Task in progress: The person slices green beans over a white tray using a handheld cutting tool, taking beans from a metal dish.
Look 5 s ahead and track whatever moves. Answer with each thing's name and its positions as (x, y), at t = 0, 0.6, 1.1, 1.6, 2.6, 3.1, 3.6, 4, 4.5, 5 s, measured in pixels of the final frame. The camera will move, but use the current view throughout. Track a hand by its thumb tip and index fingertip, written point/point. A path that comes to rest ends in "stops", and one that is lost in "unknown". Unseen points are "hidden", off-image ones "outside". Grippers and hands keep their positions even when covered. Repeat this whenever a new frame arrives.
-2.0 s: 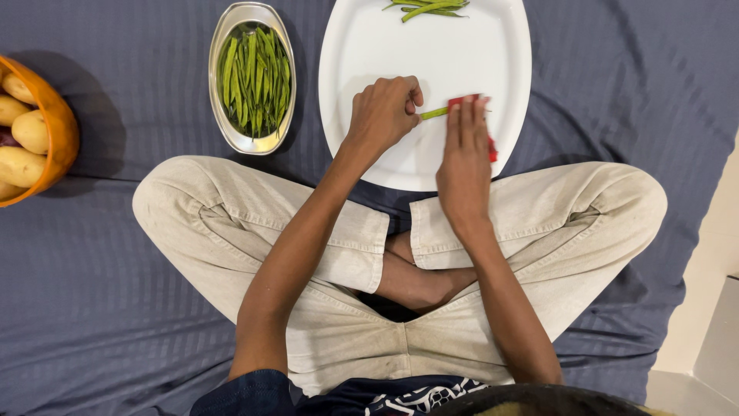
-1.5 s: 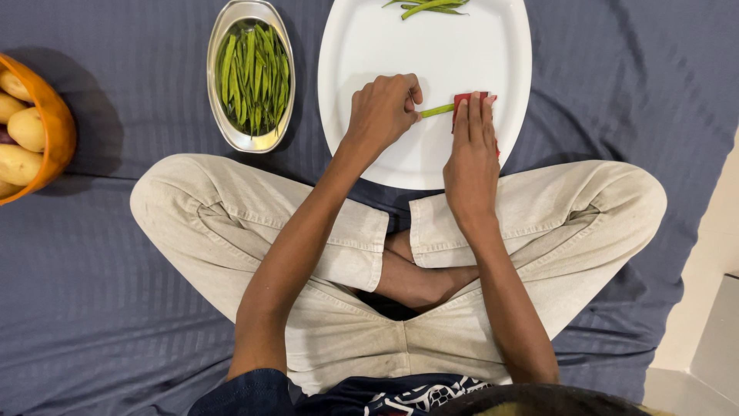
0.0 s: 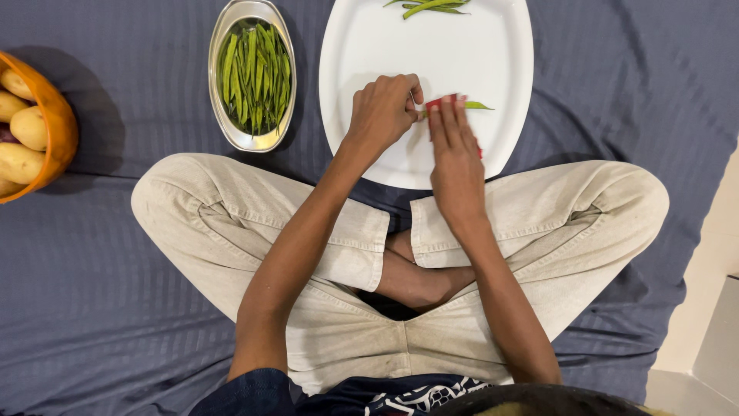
folded red patterned cloth: (453, 128) (455, 129) (448, 130) (459, 127) (481, 125) (482, 126) (461, 127) (461, 128) (486, 126) (483, 124)
left hand: (414, 115)/(414, 104) (414, 113)/(414, 104) (414, 114)/(414, 105) (416, 114)/(414, 105) (418, 115)/(415, 106) (419, 114)/(415, 105) (418, 115)/(415, 106) (418, 115)/(415, 106) (418, 114)/(419, 112) (422, 123)/(416, 119)
right hand: (456, 152)/(436, 105) (458, 156)/(438, 106) (450, 155)/(429, 106) (462, 155)/(439, 104) (476, 143)/(467, 97) (479, 143)/(467, 96) (464, 153)/(441, 105) (464, 157)/(441, 105) (483, 146)/(477, 97) (479, 146)/(469, 96)

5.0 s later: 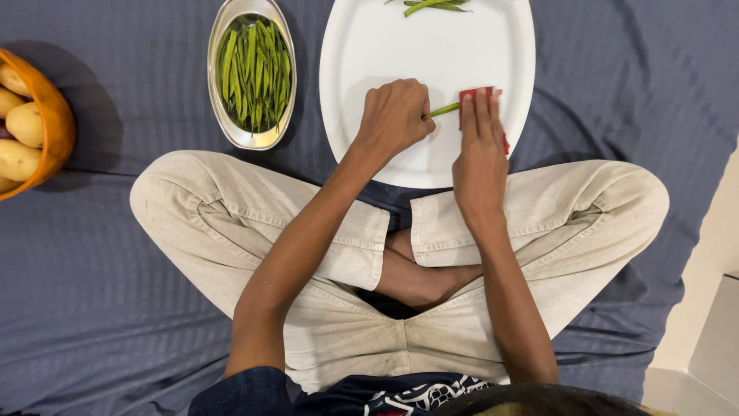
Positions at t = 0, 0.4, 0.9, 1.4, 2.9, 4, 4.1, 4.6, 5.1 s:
folded red patterned cloth: (484, 122) (462, 117) (481, 118) (489, 117) (464, 118) (467, 115) (464, 116) (478, 114) (490, 114)
left hand: (423, 122)/(417, 118) (422, 106)/(415, 108) (422, 100)/(428, 94) (418, 101)/(424, 97) (424, 107)/(426, 102) (427, 103)/(425, 106) (428, 104)/(423, 107) (426, 103)/(422, 107) (421, 102)/(418, 108)
right hand: (480, 144)/(471, 95) (465, 142)/(444, 96) (478, 142)/(468, 89) (486, 139)/(480, 90) (457, 141)/(439, 107) (465, 141)/(444, 100) (458, 139)/(436, 106) (477, 136)/(464, 95) (492, 130)/(487, 88)

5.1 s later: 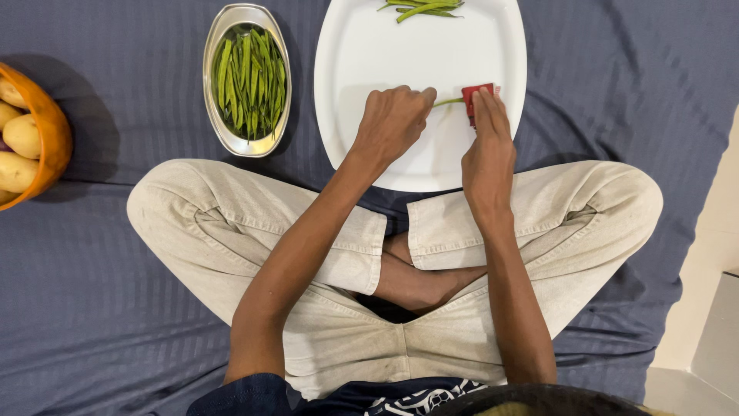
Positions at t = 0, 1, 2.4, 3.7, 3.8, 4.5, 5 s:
folded red patterned cloth: (484, 117) (482, 116) (465, 123) (447, 125) (456, 124) (478, 116) (481, 115)
right hand: (487, 133)/(480, 92) (473, 131)/(471, 92) (468, 155)/(446, 106) (430, 144)/(433, 104) (431, 142)/(446, 101) (454, 126)/(473, 88) (464, 126)/(474, 86)

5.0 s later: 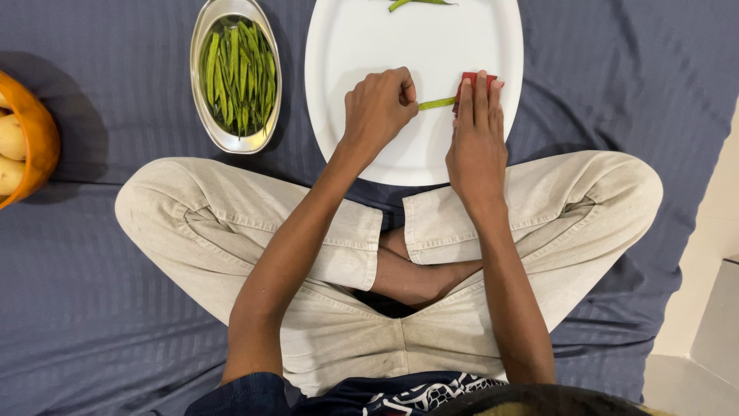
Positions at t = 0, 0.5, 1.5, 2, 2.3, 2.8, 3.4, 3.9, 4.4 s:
folded red patterned cloth: (477, 107) (467, 110) (471, 110) (462, 114) (458, 118) (470, 113) (471, 114) (478, 113) (466, 113)
right hand: (461, 119)/(470, 77) (460, 126)/(458, 81) (474, 132)/(459, 84) (463, 136)/(446, 91) (462, 146)/(443, 97) (469, 135)/(460, 90) (470, 135)/(461, 90) (473, 130)/(470, 91) (467, 135)/(456, 89)

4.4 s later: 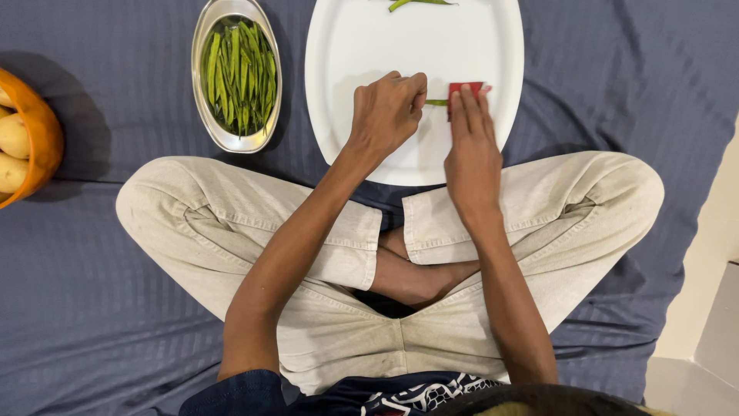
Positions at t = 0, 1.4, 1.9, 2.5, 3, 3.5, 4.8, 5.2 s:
folded red patterned cloth: (469, 116) (451, 111) (455, 120) (446, 131) (446, 128) (443, 137) (436, 138) (440, 122)
single green bean: (450, 102) (449, 85) stops
right hand: (470, 137)/(459, 91) (455, 126)/(443, 89) (462, 138)/(450, 106) (434, 177)/(430, 130) (451, 145)/(442, 115) (457, 131)/(447, 114) (425, 161)/(437, 144) (439, 140)/(444, 114)

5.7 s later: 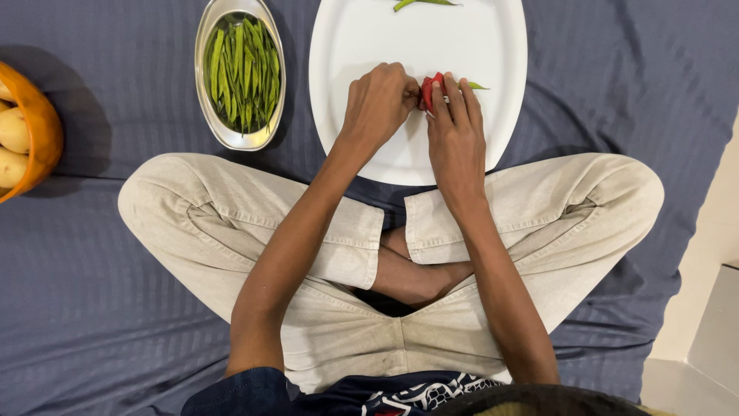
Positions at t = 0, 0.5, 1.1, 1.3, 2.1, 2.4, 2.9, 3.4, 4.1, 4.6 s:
folded red patterned cloth: (436, 94) (428, 99) (427, 97) (464, 87) (434, 90) (463, 84) (441, 86) (441, 91) (465, 88) (460, 90)
left hand: (412, 95)/(412, 94) (410, 96)/(408, 93) (406, 99)/(406, 98) (408, 100)/(408, 98) (411, 103)/(401, 95) (410, 103)/(401, 95) (408, 99)/(401, 94) (415, 101)/(415, 94) (419, 105)/(424, 103) (416, 109)/(421, 107)
right hand: (433, 118)/(437, 84) (434, 121)/(427, 90) (433, 122)/(425, 87) (464, 111)/(467, 71) (443, 121)/(433, 75) (466, 109)/(466, 68) (459, 123)/(442, 73) (447, 115)/(442, 81) (474, 112)/(470, 74) (470, 110)/(464, 78)

